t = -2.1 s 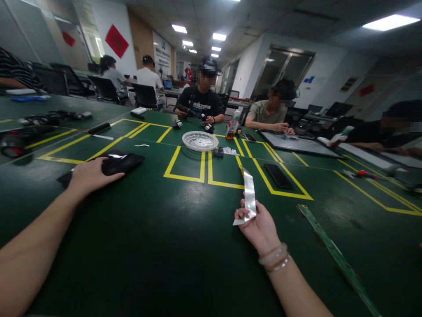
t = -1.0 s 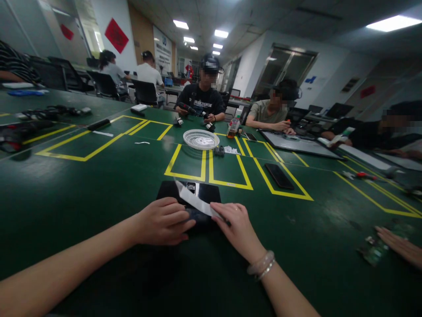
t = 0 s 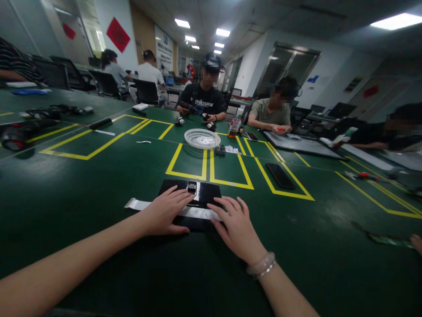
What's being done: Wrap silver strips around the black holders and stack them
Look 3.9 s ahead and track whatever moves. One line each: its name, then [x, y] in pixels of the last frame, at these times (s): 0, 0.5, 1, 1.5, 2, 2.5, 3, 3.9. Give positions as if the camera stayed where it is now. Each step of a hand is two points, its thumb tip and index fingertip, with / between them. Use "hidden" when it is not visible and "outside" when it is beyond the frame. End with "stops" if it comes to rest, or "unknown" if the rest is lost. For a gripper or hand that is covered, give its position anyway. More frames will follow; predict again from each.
black rectangular holder plate: [189, 206] [163, 169] [85, 167] [84, 168] [84, 168] [86, 167] [139, 165] [190, 206]
flat silver strip: [177, 210] [150, 179] [83, 175] [95, 173] [184, 210] [249, 186] [252, 189] [242, 157]
left hand: [189, 230]/[196, 198] [165, 186]/[163, 166] [110, 165]/[100, 163] [123, 167]/[114, 166] [182, 211]/[188, 205] [114, 168]/[93, 167] [148, 178]/[138, 160] [188, 237]/[194, 221]
right hand: [214, 219]/[207, 207] [220, 215]/[213, 203] [221, 214]/[215, 202] [221, 215]/[215, 203] [208, 231]/[207, 224] [251, 191]/[245, 189] [254, 193]/[248, 191] [228, 203]/[225, 193]

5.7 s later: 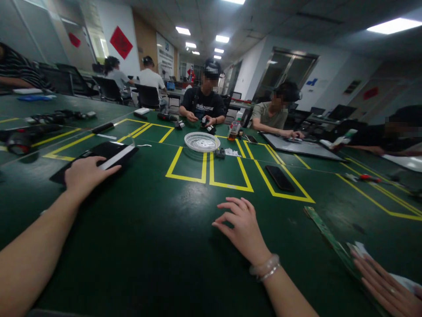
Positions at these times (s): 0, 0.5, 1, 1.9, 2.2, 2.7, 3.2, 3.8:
black rectangular holder plate: [96, 162] [75, 172] [74, 175] [74, 175] [102, 172] [150, 169] [195, 213] [190, 211]
flat silver strip: [99, 168] [75, 179] [105, 175] [197, 177] [244, 177] [253, 190] [257, 182] [176, 216]
left hand: [124, 166]/[104, 160] [107, 170]/[86, 169] [127, 171]/[124, 168] [146, 180]/[137, 163] unknown
right hand: [216, 223]/[218, 224] [216, 223]/[215, 223] [214, 228]/[215, 228] [238, 198]/[236, 188] [249, 194]/[246, 190] [255, 196]/[252, 193] [255, 193]/[257, 185] [215, 230]/[205, 225]

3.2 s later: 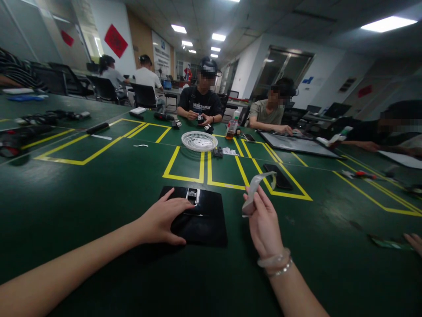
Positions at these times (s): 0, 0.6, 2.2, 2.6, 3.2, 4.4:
black rectangular holder plate: [192, 215] [187, 213] [85, 172] stops
flat silver strip: [255, 181] [174, 218] [80, 181] [111, 187] [162, 197] [253, 192]
left hand: [183, 241]/[196, 206] [184, 233]/[187, 226] [109, 172]/[99, 169] unknown
right hand: [253, 192]/[255, 184] [213, 231]/[203, 226] [217, 221]/[221, 229] [216, 222]/[220, 229] [209, 230]/[210, 225] [254, 195]/[250, 192]

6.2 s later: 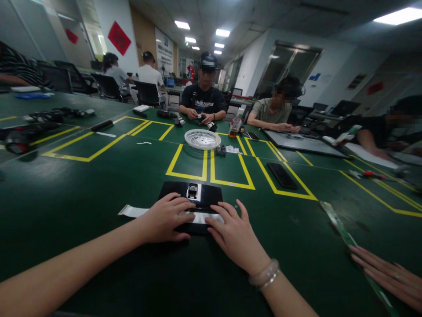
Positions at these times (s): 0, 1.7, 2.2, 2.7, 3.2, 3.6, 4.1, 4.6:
black rectangular holder plate: [190, 207] [65, 174] [65, 174] [64, 173] [120, 189] [192, 210] [191, 209] [187, 207]
flat silver strip: [173, 216] hidden [180, 210] [251, 188] [255, 190] [256, 192] [248, 176] [176, 213]
right hand: [211, 227]/[204, 220] [224, 213]/[218, 209] [211, 229]/[206, 221] [254, 190]/[252, 186] [257, 196]/[252, 191] [257, 196]/[255, 193] [246, 196]/[247, 184] [219, 225]/[202, 218]

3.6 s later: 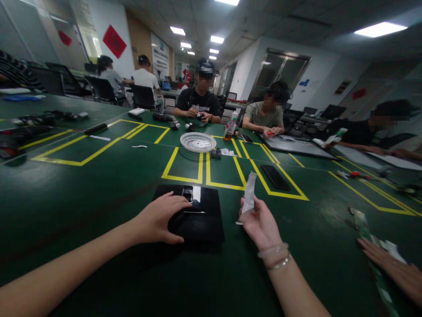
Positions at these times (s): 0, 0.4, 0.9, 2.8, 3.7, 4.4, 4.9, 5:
black rectangular holder plate: [187, 212] [186, 211] [182, 210] [53, 179] [53, 179] [55, 179] [178, 198] [184, 205]
flat silver strip: [249, 193] [241, 178] [171, 216] hidden [177, 206] [256, 194] [258, 191] [258, 190]
left hand: [181, 239]/[192, 205] [184, 239]/[193, 210] [183, 237]/[191, 223] unknown
right hand: [251, 197]/[248, 195] [240, 197]/[240, 186] [215, 227]/[197, 220] [222, 214]/[214, 208] [211, 223]/[210, 216] [258, 196]/[254, 191] [260, 195]/[257, 190] [259, 192]/[257, 188]

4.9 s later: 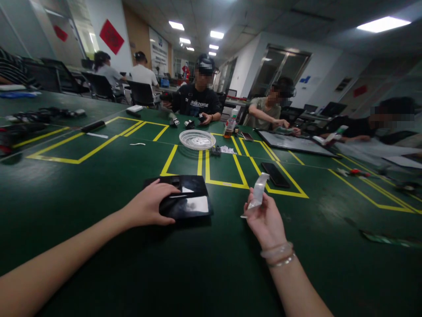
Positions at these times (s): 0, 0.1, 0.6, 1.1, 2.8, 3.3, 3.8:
black rectangular holder plate: [175, 196] [182, 204] [185, 208] [182, 207] [61, 171] [54, 171] [54, 170]
flat silver strip: [258, 189] [258, 188] [219, 146] [172, 214] [67, 173] [61, 176] hidden
left hand: [173, 218]/[179, 192] [178, 228]/[187, 200] [180, 237]/[190, 228] [182, 236]/[190, 219] [98, 168]/[77, 168] [89, 171]/[58, 172] unknown
right hand: [260, 193]/[257, 188] [260, 190]/[257, 186] [225, 209]/[216, 200] [211, 225]/[200, 219] [223, 206]/[223, 208] [232, 200]/[233, 207] [230, 203]/[230, 207]

